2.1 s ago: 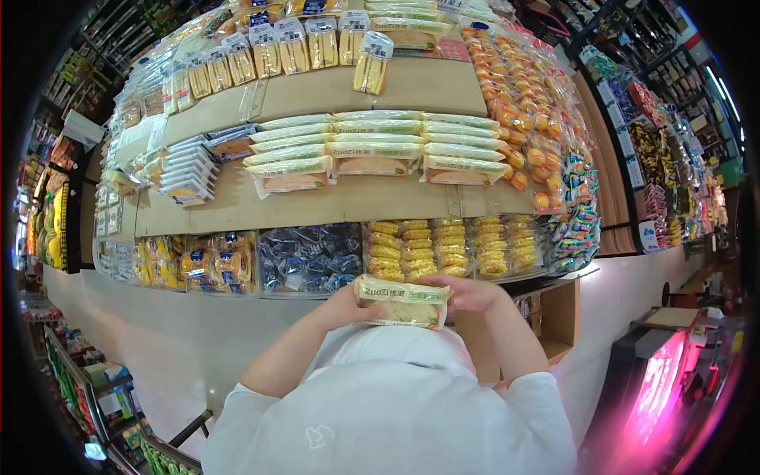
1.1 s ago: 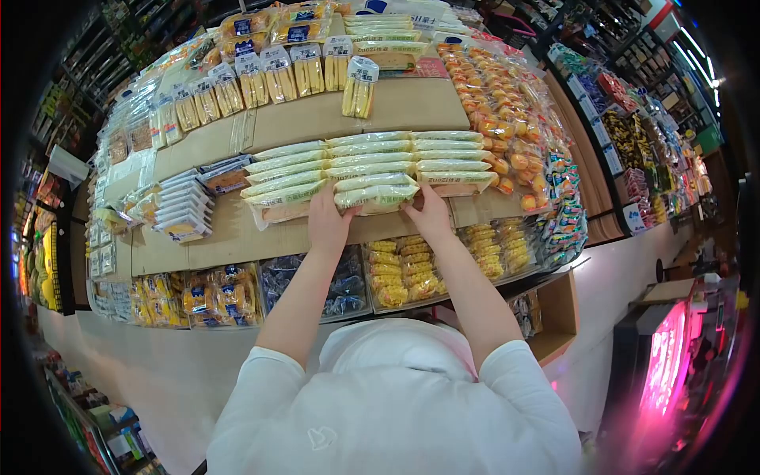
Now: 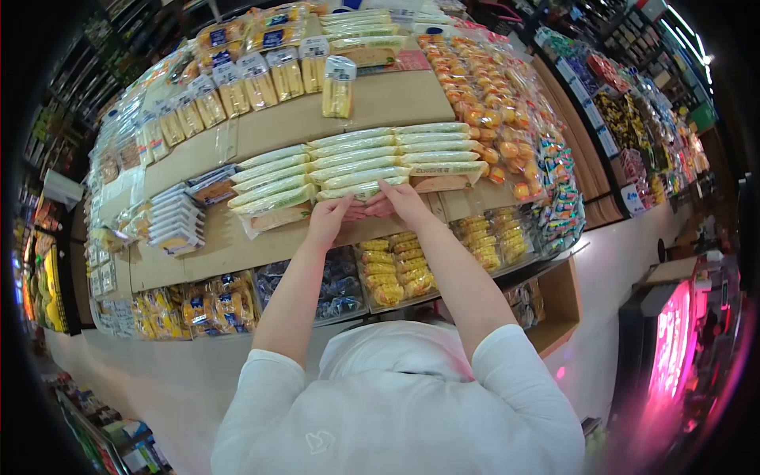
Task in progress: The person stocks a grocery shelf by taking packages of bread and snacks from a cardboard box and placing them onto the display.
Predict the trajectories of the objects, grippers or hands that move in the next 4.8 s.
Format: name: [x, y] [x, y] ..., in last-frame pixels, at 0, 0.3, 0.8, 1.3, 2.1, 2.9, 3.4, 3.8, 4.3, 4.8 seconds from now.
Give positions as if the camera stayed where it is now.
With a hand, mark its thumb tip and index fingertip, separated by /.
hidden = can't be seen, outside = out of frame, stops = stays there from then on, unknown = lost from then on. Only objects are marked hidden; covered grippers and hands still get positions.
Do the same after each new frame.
pale green-edged sandwich bread pack: hidden hidden hidden [480, 303] [501, 310] [377, 255] [324, 255] [290, 251] [277, 223] [279, 213]
pale green-edged sandwich bread pack: hidden hidden hidden [477, 306] [501, 317] [403, 258] [357, 256] [359, 254] [371, 263] [385, 273]
left hand: [349, 196]/[361, 203] [363, 251]/[375, 257] [469, 316]/[472, 320] [487, 323]/[490, 324] [490, 322]/[489, 322] [384, 304]/[365, 268] [308, 294]/[297, 279] [247, 258]/[247, 246] [240, 243]/[229, 235] [287, 232]/[300, 219]
right hand: [379, 183]/[367, 201] [428, 270]/[417, 270] [523, 321]/[518, 319] [493, 299]/[485, 302] [511, 309]/[503, 307] [394, 272]/[394, 254] [332, 268]/[345, 250] [354, 259]/[363, 243] [369, 270]/[376, 253] [385, 284]/[390, 262]

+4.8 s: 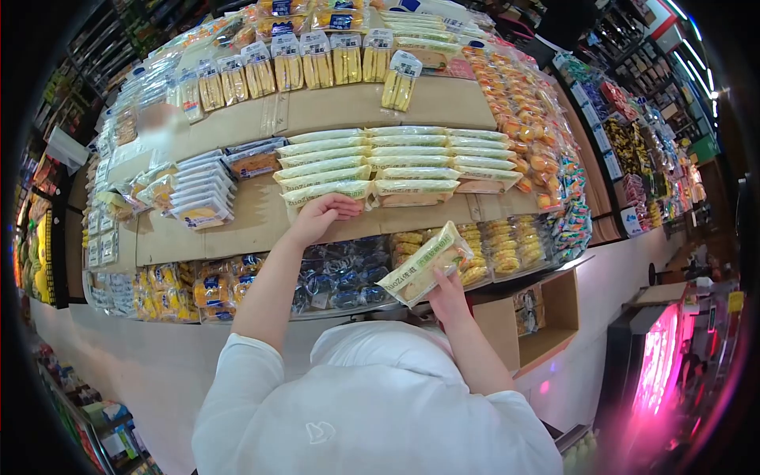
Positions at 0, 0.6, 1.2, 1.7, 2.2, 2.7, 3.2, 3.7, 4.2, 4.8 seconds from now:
pale green-edged sandwich bread pack: [425, 264] [469, 253] [496, 188] [486, 183] [482, 190] stops
wrapped round lattice cake: [519, 298] [519, 298] [519, 298] [519, 298] [519, 298] [519, 298] [519, 298] [517, 299] [510, 304] [551, 313]
left hand: [338, 213]/[353, 201] [458, 269]/[457, 244] [488, 189]/[493, 179] [421, 214]/[435, 204] [419, 228]/[433, 224] [443, 303]/[462, 308] [491, 321]/[503, 323] [502, 336]/[511, 332] [490, 343]/[497, 336] [546, 336]/[550, 314]
right hand: [436, 272]/[438, 252] [482, 260]/[478, 244] [505, 213]/[491, 210] [485, 195]/[470, 192] [497, 249]/[484, 240] [497, 358]/[501, 353] [509, 358]/[509, 353] [512, 311]/[511, 305] [506, 306]/[507, 300] [563, 339]/[569, 321]

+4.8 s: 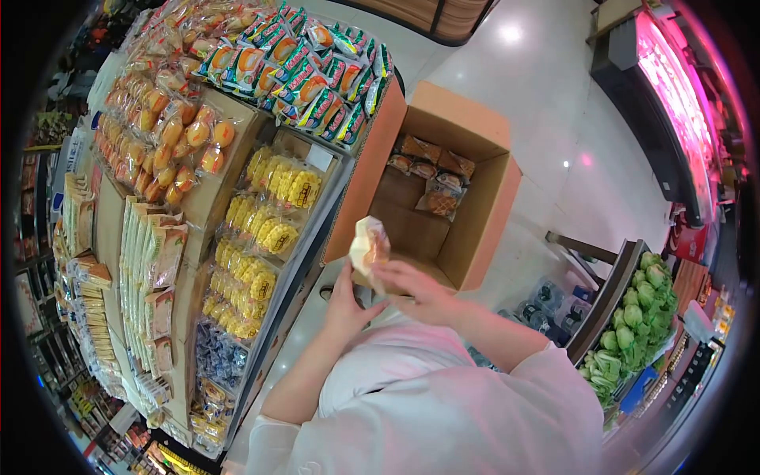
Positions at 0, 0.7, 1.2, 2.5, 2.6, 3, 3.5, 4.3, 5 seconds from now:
wrapped round lattice cake: [369, 251] [339, 283] [335, 296] [272, 359] [272, 368] [251, 395] [266, 400] [377, 385] [425, 330]
wrapped round lattice cake: [441, 198] [441, 198] [430, 193] [275, 381] [289, 375] [274, 400] [291, 416] [412, 403] [519, 312]
left hand: [378, 296]/[357, 264] [351, 304]/[338, 281] [343, 316]/[335, 294] [271, 366]/[277, 346] [284, 382]/[282, 357] [269, 418]/[261, 395] [282, 429]/[280, 407] [378, 404]/[391, 388] [422, 347]/[425, 328]
right hand: [392, 300]/[374, 273] [417, 206]/[413, 196] [416, 211]/[418, 199] [257, 376]/[256, 366] [258, 385]/[257, 373] [257, 391]/[244, 369] [279, 434]/[277, 413] [414, 422]/[405, 398] [537, 321]/[520, 308]

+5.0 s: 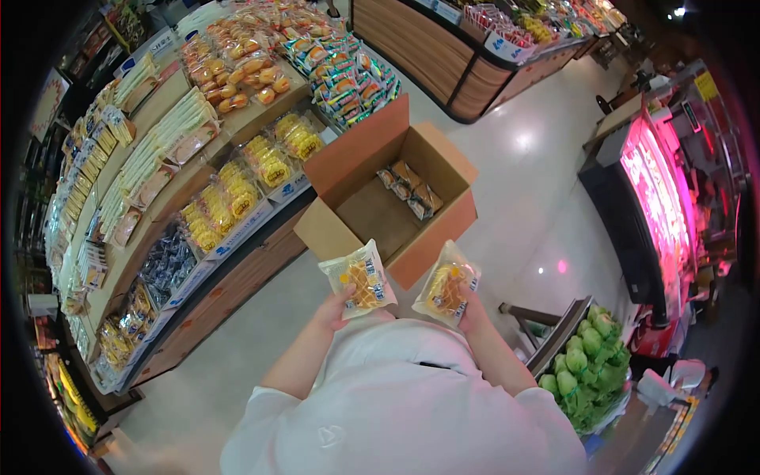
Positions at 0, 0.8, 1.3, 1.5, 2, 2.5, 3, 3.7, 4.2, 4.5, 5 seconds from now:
wrapped round lattice cake: [359, 280] [406, 249] [435, 244] [437, 231] [460, 169] [468, 91] [407, 36] outside outside outside outside
wrapped round lattice cake: [448, 286] [496, 206] [501, 175] [499, 159] [490, 102] [495, 63] [439, 22] outside outside outside outside
left hand: [351, 286]/[360, 279] [400, 253]/[402, 248] [431, 248]/[431, 243] [434, 233]/[433, 230] [460, 169]/[454, 170] [464, 88]/[458, 91] [399, 34]/[400, 35] outside outside outside outside
right hand: [462, 284]/[448, 276] [506, 200]/[494, 200] [506, 166]/[496, 170] [503, 147]/[493, 154] [494, 89]/[484, 95] [496, 53]/[488, 62] [441, 12]/[434, 21] outside outside outside outside

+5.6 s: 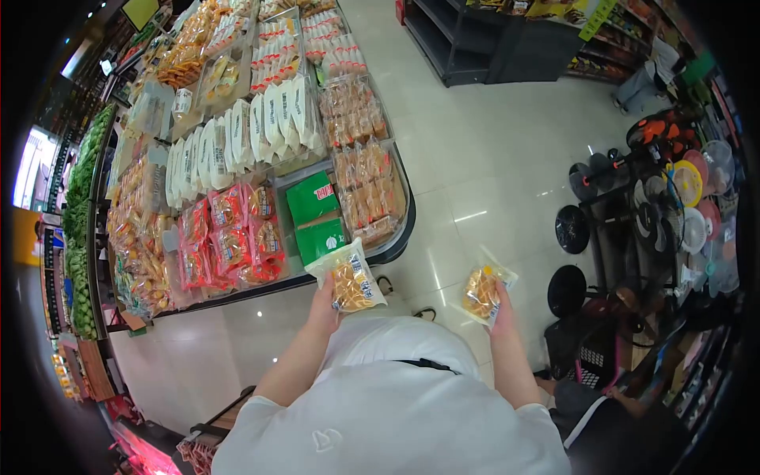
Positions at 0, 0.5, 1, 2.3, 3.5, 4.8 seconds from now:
wrapped round lattice cake: [347, 279] [337, 246] [334, 276] [204, 389] [118, 346] [93, 328]
wrapped round lattice cake: [483, 291] [421, 234] [449, 220] [185, 358] [108, 345] [128, 318]
left hand: [328, 271]/[345, 269] [317, 236]/[335, 237] [307, 280]/[330, 269] [196, 394]/[203, 381] [118, 351]/[120, 345] [92, 330]/[94, 326]
right hand: [499, 281]/[483, 276] [438, 221]/[420, 218] [469, 205]/[448, 203] [178, 332]/[173, 346] [105, 345]/[109, 339] [125, 315]/[132, 316]

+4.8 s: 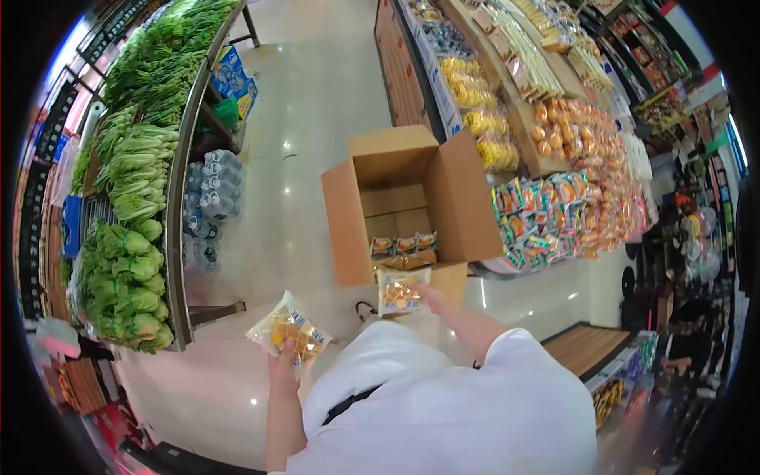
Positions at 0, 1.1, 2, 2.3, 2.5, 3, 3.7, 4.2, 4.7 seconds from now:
wrapped round lattice cake: [290, 335] [241, 133] [302, 21] [305, 10] [317, 9] outside outside outside outside
wrapped round lattice cake: [403, 291] [346, 184] [340, 54] [344, 35] [360, 30] outside outside outside outside
left hand: [291, 341]/[281, 325] [238, 133]/[244, 133] [300, 20]/[305, 25] [304, 9]/[307, 14] [316, 8]/[318, 13] outside outside outside outside
right hand: [408, 284]/[408, 286] [354, 184]/[357, 183] [344, 51]/[352, 57] [346, 32]/[353, 39] [361, 28]/[368, 33] outside outside outside outside

